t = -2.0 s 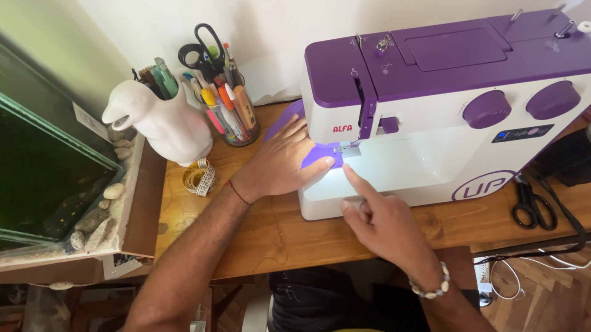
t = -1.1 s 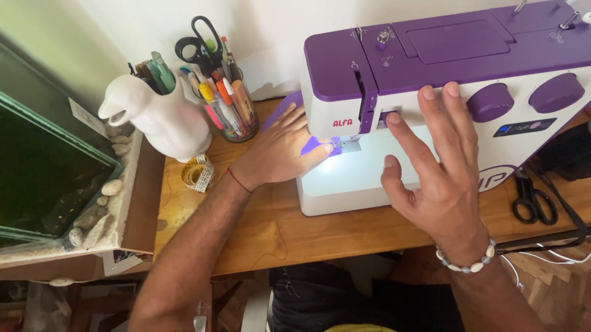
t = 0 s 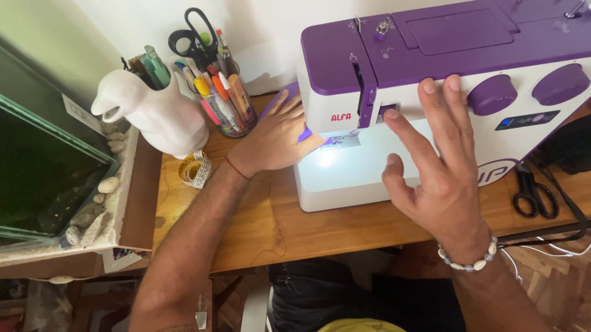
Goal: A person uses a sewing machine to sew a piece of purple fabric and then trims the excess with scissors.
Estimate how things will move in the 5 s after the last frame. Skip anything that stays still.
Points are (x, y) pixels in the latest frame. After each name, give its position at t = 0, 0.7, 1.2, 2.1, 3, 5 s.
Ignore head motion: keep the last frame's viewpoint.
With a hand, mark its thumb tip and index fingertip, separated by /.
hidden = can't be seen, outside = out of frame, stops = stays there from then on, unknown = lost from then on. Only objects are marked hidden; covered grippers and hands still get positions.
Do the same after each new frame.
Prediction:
purple fabric pouch with stitched edges: (291, 113) (289, 113) (291, 113) (287, 109) (285, 120) (286, 184)
large black-handled scissors: (531, 190) (531, 190) (531, 190) (531, 190) (531, 190) outside
left hand: (323, 135)/(339, 108) (323, 135)/(338, 110) (324, 135)/(342, 113) (323, 128)/(339, 106) (308, 131)/(323, 94) (296, 141)/(283, 149)
right hand: (402, 149)/(390, 112) (413, 150)/(388, 117) (408, 149)/(394, 109) (407, 175)/(399, 170) (360, 140)/(353, 128) (560, 263)/(552, 273)

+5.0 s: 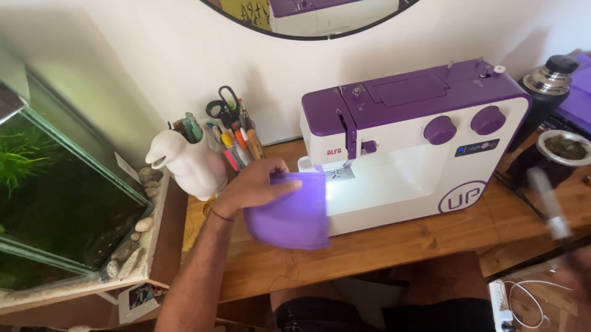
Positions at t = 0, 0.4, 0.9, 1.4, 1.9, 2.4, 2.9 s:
purple fabric pouch with stitched edges: (290, 212) (282, 223) (249, 253) (246, 250) (247, 253) stops
large black-handled scissors: (560, 231) (372, 256) (292, 242) (296, 250) (279, 231) (277, 230) (379, 276)
left hand: (296, 176)/(286, 184) (279, 183)/(267, 199) (242, 211)/(231, 230) (240, 210)/(224, 231) (241, 213)/(234, 234) (243, 214)/(230, 235) (231, 226)/(241, 233)
right hand: (548, 277)/(546, 289) (384, 274)/(389, 305) (300, 264)/(315, 294) (305, 274)/(324, 302) (283, 253)/(302, 275) (285, 254)/(306, 277) (359, 320)/(366, 309)

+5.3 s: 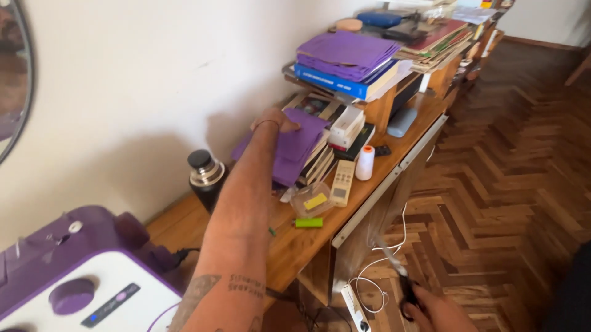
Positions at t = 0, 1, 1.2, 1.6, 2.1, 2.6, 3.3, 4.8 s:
purple hemmed fabric piece: (288, 140) hidden hidden outside outside outside outside outside
large black-handled scissors: (404, 279) (284, 234) (285, 239) (245, 310) hidden hidden hidden hidden
right hand: (408, 305)/(406, 297) (294, 250)/(305, 246) (294, 249)/(297, 241) outside outside outside outside outside

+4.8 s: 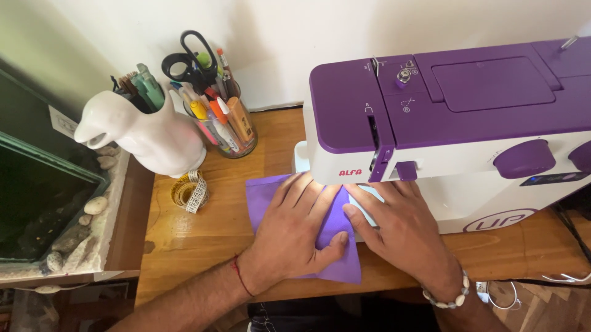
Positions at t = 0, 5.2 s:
left hand: (347, 233)/(337, 187) (339, 246)/(344, 188)

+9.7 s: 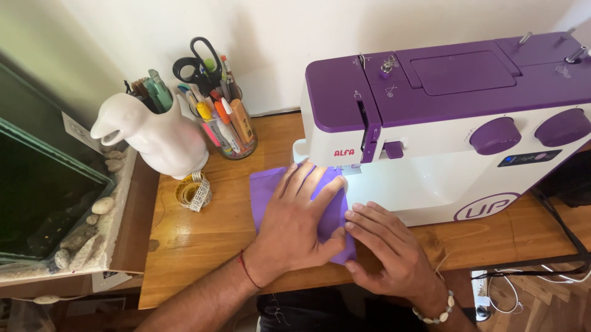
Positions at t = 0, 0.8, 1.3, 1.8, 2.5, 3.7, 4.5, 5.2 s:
purple hemmed fabric piece: (303, 214) (303, 215) (305, 212) (306, 213) (306, 210) (307, 204) (305, 198) (305, 196)
left hand: (345, 228)/(342, 183) (336, 226)/(339, 179) (339, 205)/(325, 170) (342, 203)/(319, 181) (340, 197)/(329, 150) (347, 191)/(336, 152) stops
right hand: (345, 260)/(347, 225) (327, 277)/(344, 225) (328, 269)/(343, 222) (323, 266)/(343, 217) (322, 263)/(343, 215) (322, 257)/(342, 214) (321, 253)/(341, 212) (320, 251)/(341, 210)

